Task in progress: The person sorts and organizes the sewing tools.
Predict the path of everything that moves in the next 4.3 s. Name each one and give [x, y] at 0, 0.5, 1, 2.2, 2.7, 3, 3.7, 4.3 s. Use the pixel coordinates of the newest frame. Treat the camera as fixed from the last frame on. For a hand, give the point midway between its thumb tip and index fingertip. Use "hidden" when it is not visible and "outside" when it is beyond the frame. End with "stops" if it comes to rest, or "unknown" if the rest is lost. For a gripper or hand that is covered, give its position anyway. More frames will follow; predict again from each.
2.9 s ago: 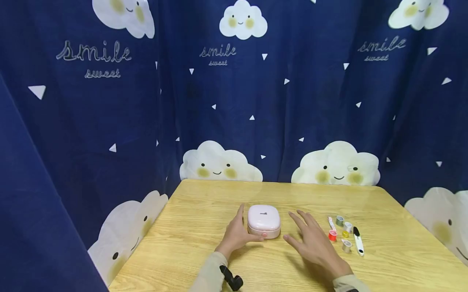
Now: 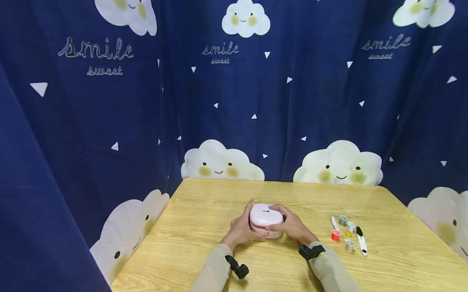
right hand: [269, 216] [270, 214] [270, 211] [274, 202] [276, 199] [276, 197] [280, 192] [280, 194]

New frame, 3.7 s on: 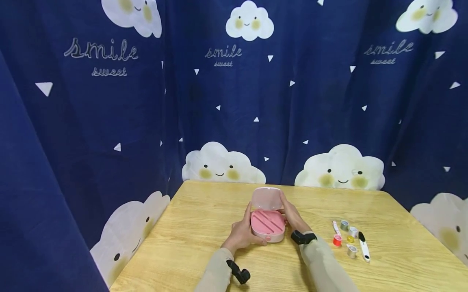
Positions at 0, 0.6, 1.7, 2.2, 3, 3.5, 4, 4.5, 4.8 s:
right hand: [281, 195] [282, 197] [282, 201] [282, 202] [277, 203] [265, 216] [262, 220] stops

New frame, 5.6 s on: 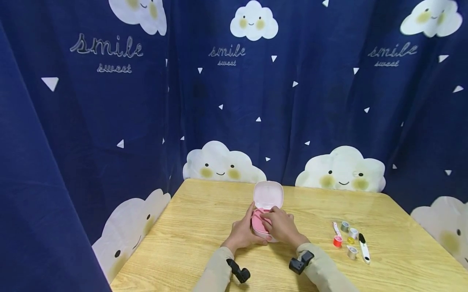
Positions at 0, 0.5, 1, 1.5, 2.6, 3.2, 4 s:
pink slotted insert tray: [263, 221] [263, 220] [264, 218] [267, 217] [286, 216] [295, 219] [300, 228]
right hand: [263, 219] [264, 218] [265, 216] [269, 215] [288, 214] [296, 216] [300, 226]

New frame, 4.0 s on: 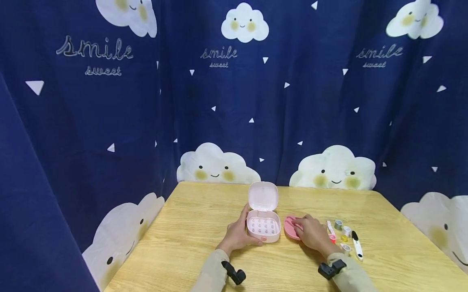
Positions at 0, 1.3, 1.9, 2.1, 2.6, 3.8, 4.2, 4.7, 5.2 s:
right hand: [295, 226] [296, 226] [299, 223] [301, 221] [309, 220] [329, 238] [329, 238] [329, 237] [329, 231]

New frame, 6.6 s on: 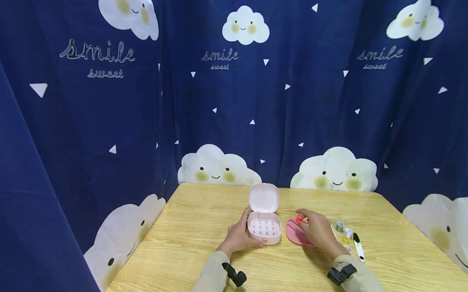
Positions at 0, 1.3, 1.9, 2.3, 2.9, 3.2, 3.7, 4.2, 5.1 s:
red thread spool: [300, 218] [275, 216] [275, 218] stops
right hand: [299, 217] [275, 217] [274, 218] [273, 220] [274, 221] [274, 221] [274, 221] [274, 218] [288, 211]

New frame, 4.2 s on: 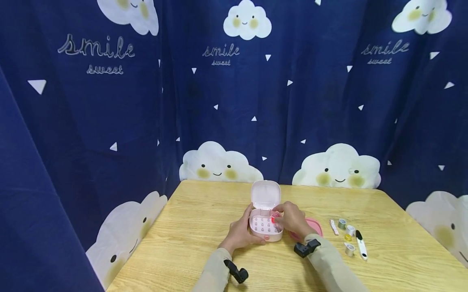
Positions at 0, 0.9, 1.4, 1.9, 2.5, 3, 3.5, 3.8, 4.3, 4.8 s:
light beige thread spool: hidden hidden hidden [349, 249] [349, 249] [350, 248] [350, 247] [350, 247] [347, 243] [337, 234]
right hand: [276, 216] [290, 208] [306, 206] [320, 212] [339, 228] [344, 240] [345, 247] [346, 247] [343, 241] [333, 233]

